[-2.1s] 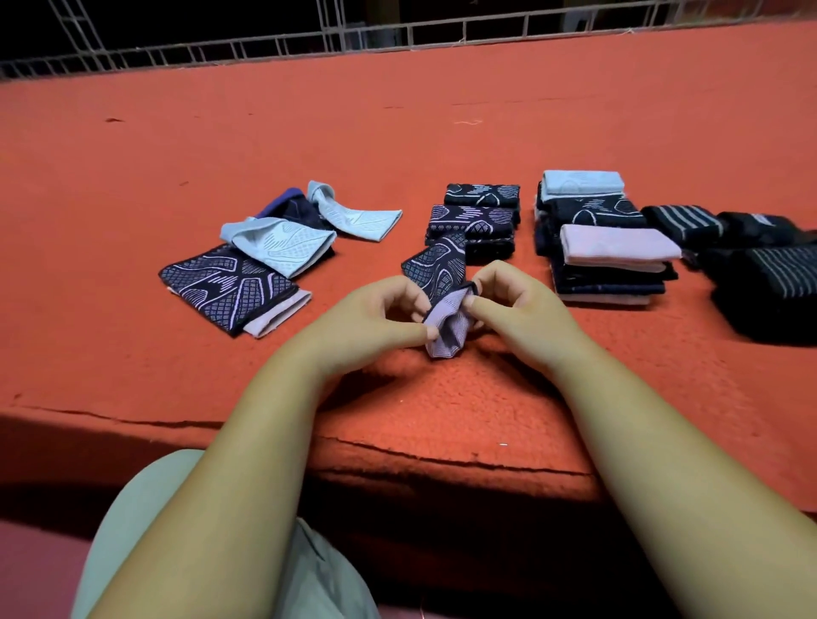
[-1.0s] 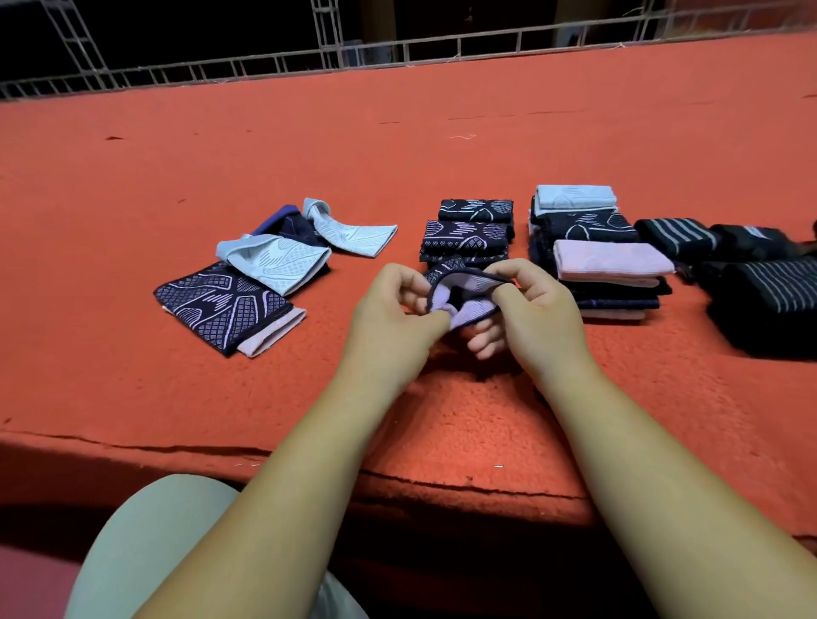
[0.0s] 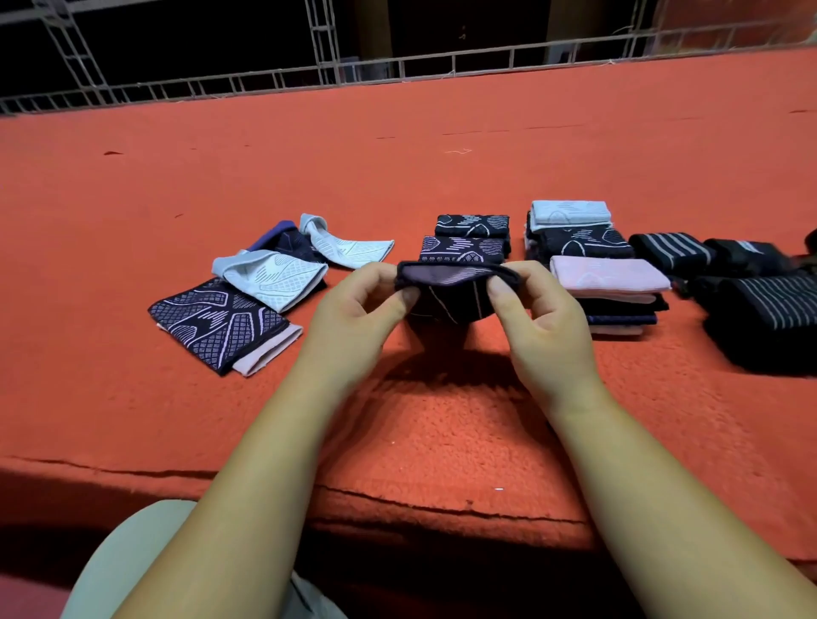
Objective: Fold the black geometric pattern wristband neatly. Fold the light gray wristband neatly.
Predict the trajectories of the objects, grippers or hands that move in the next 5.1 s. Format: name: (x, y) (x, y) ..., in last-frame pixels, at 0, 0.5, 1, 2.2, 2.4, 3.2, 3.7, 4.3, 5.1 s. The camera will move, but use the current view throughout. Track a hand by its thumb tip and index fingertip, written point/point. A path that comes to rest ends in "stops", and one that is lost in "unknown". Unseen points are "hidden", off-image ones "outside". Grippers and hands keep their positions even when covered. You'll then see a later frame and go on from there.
black geometric pattern wristband: (453, 292) (447, 321) (443, 339) (446, 352) (437, 343) (441, 306) (447, 317) (460, 310) (457, 310)
left hand: (413, 297)/(419, 289) (401, 256)/(424, 265) (421, 302)/(428, 296) (431, 334)/(434, 321) (426, 328)/(428, 311) (412, 320)/(425, 292) (421, 322)/(402, 307) (426, 334)/(431, 306) (337, 312)/(349, 304)
right hand: (493, 285)/(486, 279) (492, 281)/(480, 292) (477, 299)/(473, 289) (469, 327)/(469, 290) (457, 323)/(460, 306) (474, 315)/(459, 293) (477, 326)/(464, 299) (494, 328)/(488, 305) (395, 314)/(387, 315)

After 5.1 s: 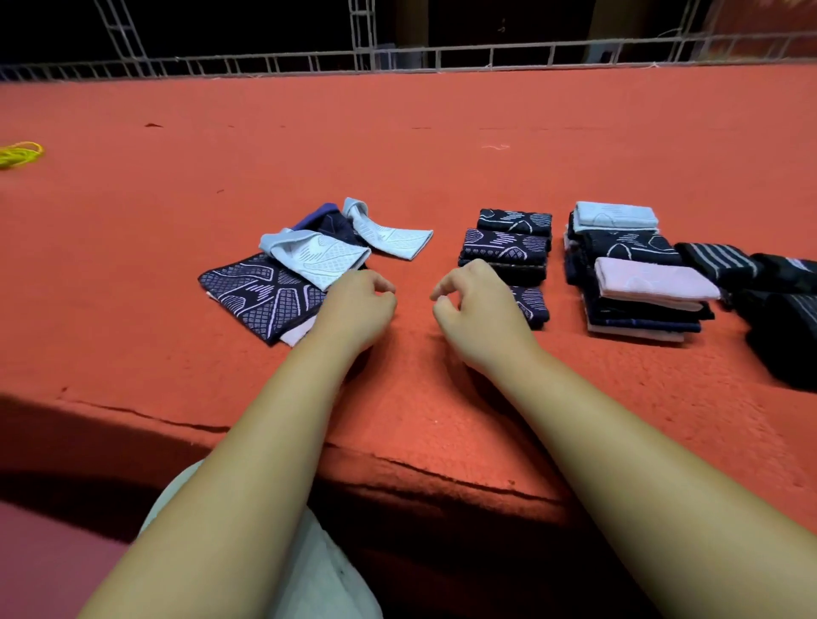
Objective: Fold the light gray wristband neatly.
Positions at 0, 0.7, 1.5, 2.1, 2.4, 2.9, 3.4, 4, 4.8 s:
light gray wristband: (317, 255) (328, 253) (386, 342) (412, 347) (479, 362) (510, 406) (509, 407) (524, 385) (527, 386)
left hand: (384, 296)/(395, 289) (340, 259)/(347, 276) (352, 303)/(343, 295) (367, 292)/(370, 288) (415, 290)/(424, 292) (471, 323)/(480, 317) (485, 307)/(472, 317) (495, 298)/(487, 311) (491, 275)/(500, 297)
right hand: (443, 302)/(434, 302) (418, 297)/(409, 299) (408, 311)/(410, 305) (432, 305)/(437, 276) (484, 317)/(487, 297) (528, 353)/(527, 333) (529, 358)/(529, 331) (538, 321)/(530, 319) (552, 333)/(530, 305)

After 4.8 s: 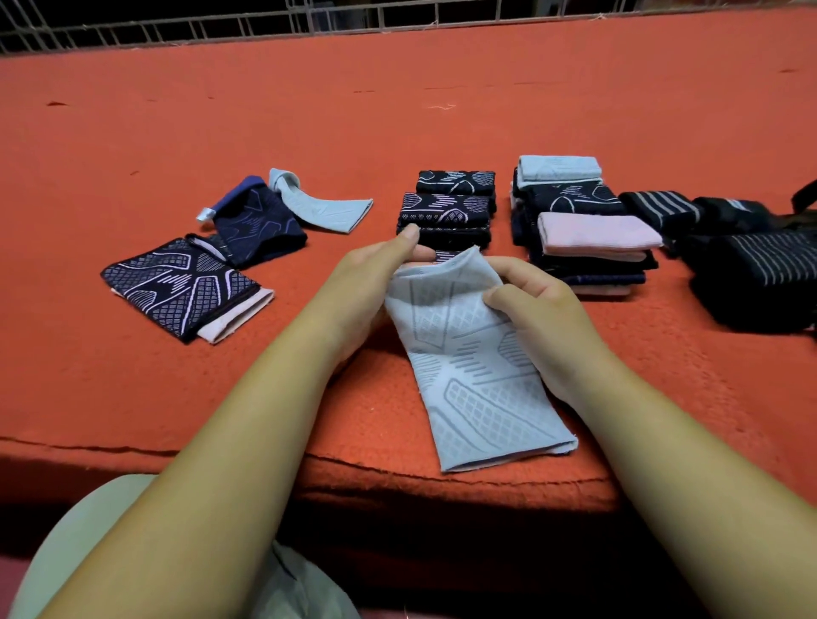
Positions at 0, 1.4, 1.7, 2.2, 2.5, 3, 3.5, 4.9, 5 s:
light gray wristband: (470, 357) (450, 324) (455, 341) (459, 340) (455, 339) (448, 333) (450, 321) (450, 301) (451, 299)
left hand: (421, 239)/(435, 263) (408, 300)/(418, 275) (394, 297)/(414, 285) (432, 334)/(436, 275) (429, 331)/(428, 269) (419, 310)/(423, 270) (421, 314)/(424, 286) (393, 302)/(424, 276) (394, 288)/(426, 270)
right hand: (490, 297)/(464, 269) (501, 300)/(480, 281) (508, 304)/(481, 286) (484, 291)/(475, 269) (477, 316)/(478, 259) (477, 316)/(482, 257) (484, 304)/(493, 247) (509, 297)/(475, 276) (523, 285)/(475, 275)

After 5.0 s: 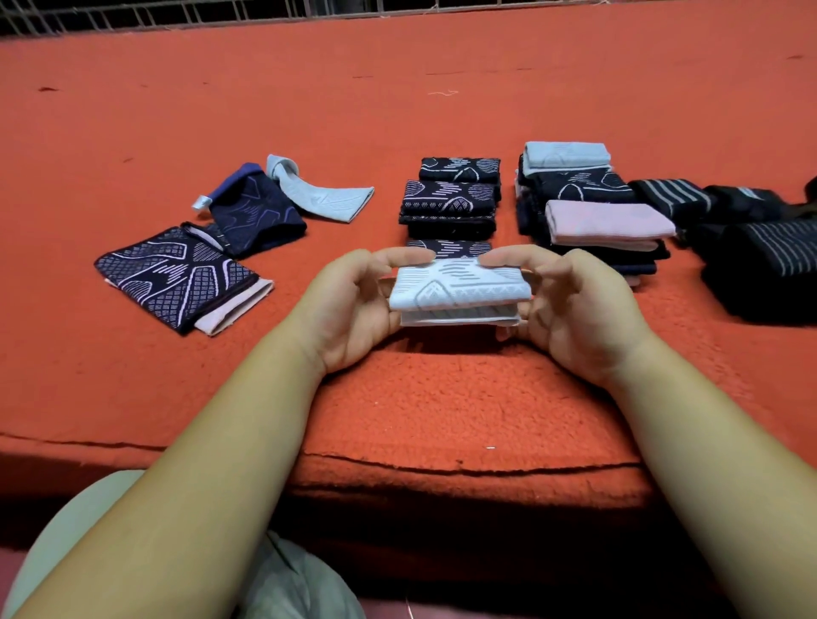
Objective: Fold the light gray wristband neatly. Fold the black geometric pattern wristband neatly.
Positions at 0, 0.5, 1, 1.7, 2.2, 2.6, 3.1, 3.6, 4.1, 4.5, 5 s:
light gray wristband: (460, 288) (454, 274) (455, 228) (449, 248) (436, 241) stops
black geometric pattern wristband: (176, 276) (176, 276) (176, 276) (176, 276) (176, 276) (176, 276) (150, 264) (291, 265) (436, 268) (472, 329) (469, 333)
left hand: (398, 278)/(431, 259) (429, 292)/(401, 267) (403, 263)/(411, 241) (404, 291)/(414, 255) (352, 269)/(366, 259) (224, 290)/(242, 268) (212, 265)/(211, 264) (271, 250)/(274, 224) (389, 225)/(407, 219) (448, 280)/(454, 277) (437, 289)/(447, 281)
right hand: (532, 275)/(482, 264) (493, 296)/(493, 281) (502, 255)/(481, 228) (486, 272)/(472, 248) (420, 260)/(410, 242) (305, 278)/(290, 276) (316, 285)/(300, 274) (312, 268)/(305, 257) (495, 184)/(492, 192) (517, 293)/(519, 302) (524, 300)/(510, 297)

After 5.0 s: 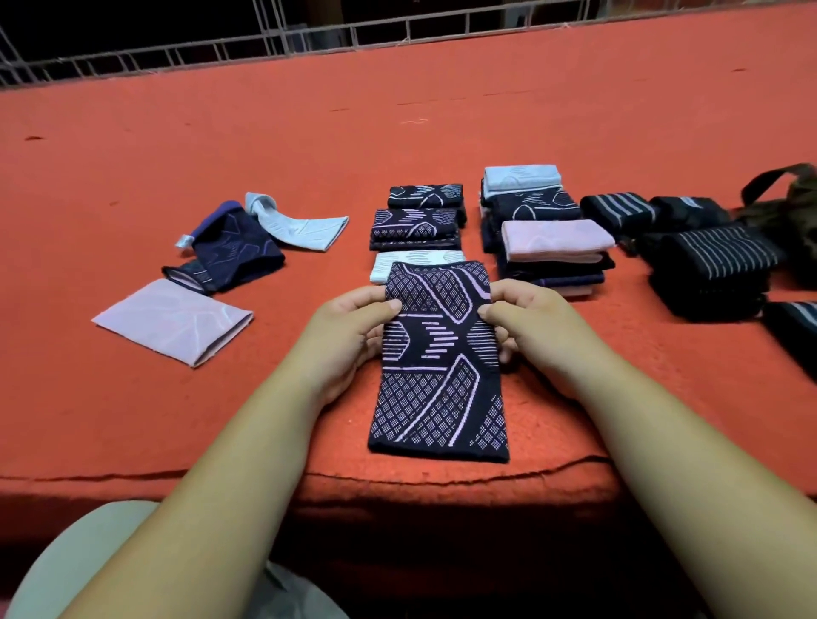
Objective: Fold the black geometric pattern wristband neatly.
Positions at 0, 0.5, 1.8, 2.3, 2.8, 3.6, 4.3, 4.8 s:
black geometric pattern wristband: (439, 347) (438, 343) (440, 354) (436, 337) (441, 318) (435, 334) (423, 306) (405, 254)
left hand: (402, 309)/(410, 301) (389, 318)/(401, 295) (409, 315)/(408, 299) (411, 328)/(413, 302) (396, 315)/(405, 291) (375, 315)/(403, 291) (392, 298)/(371, 289) (370, 273)/(381, 248)
right hand: (483, 313)/(471, 312) (482, 315)/(464, 293) (461, 342)/(456, 314) (466, 321)/(464, 302) (479, 306)/(467, 284) (470, 327)/(462, 295) (458, 313)/(479, 279) (440, 264)/(441, 247)

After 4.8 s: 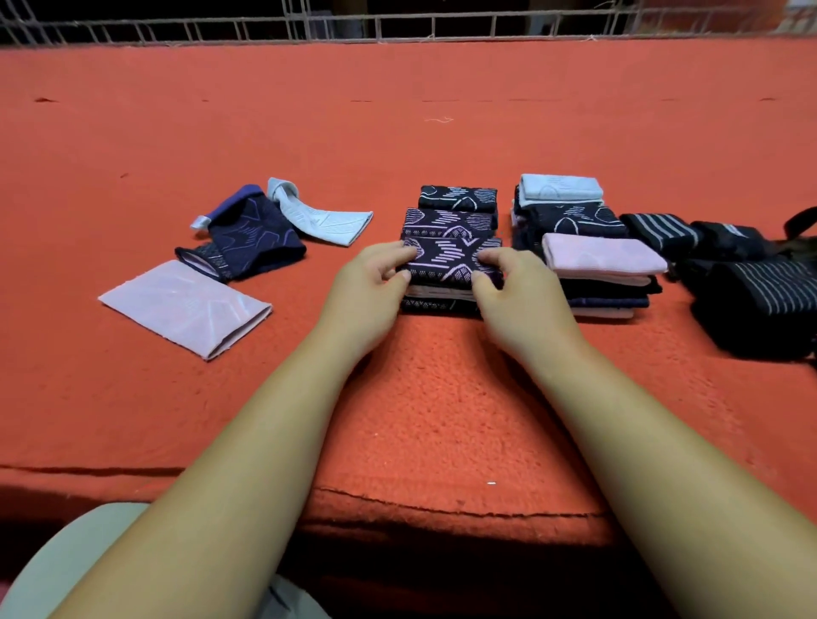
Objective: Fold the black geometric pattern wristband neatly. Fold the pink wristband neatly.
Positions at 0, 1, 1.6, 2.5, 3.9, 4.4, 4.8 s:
black geometric pattern wristband: (448, 262) (429, 269) stops
pink wristband: (186, 308) (186, 308) (186, 308) (326, 294) (344, 327) (343, 323) (330, 313)
left hand: (402, 277)/(416, 251) (318, 291)/(335, 275) (240, 326)/(247, 334) (290, 260)/(301, 257) (303, 274)/(308, 265) (316, 298)/(313, 281) (307, 285)/(299, 264)
right hand: (478, 275)/(479, 256) (402, 278)/(390, 264) (344, 328)/(326, 314) (360, 263)/(352, 269) (349, 289)/(354, 280) (346, 291)/(363, 250) (341, 299)/(353, 300)

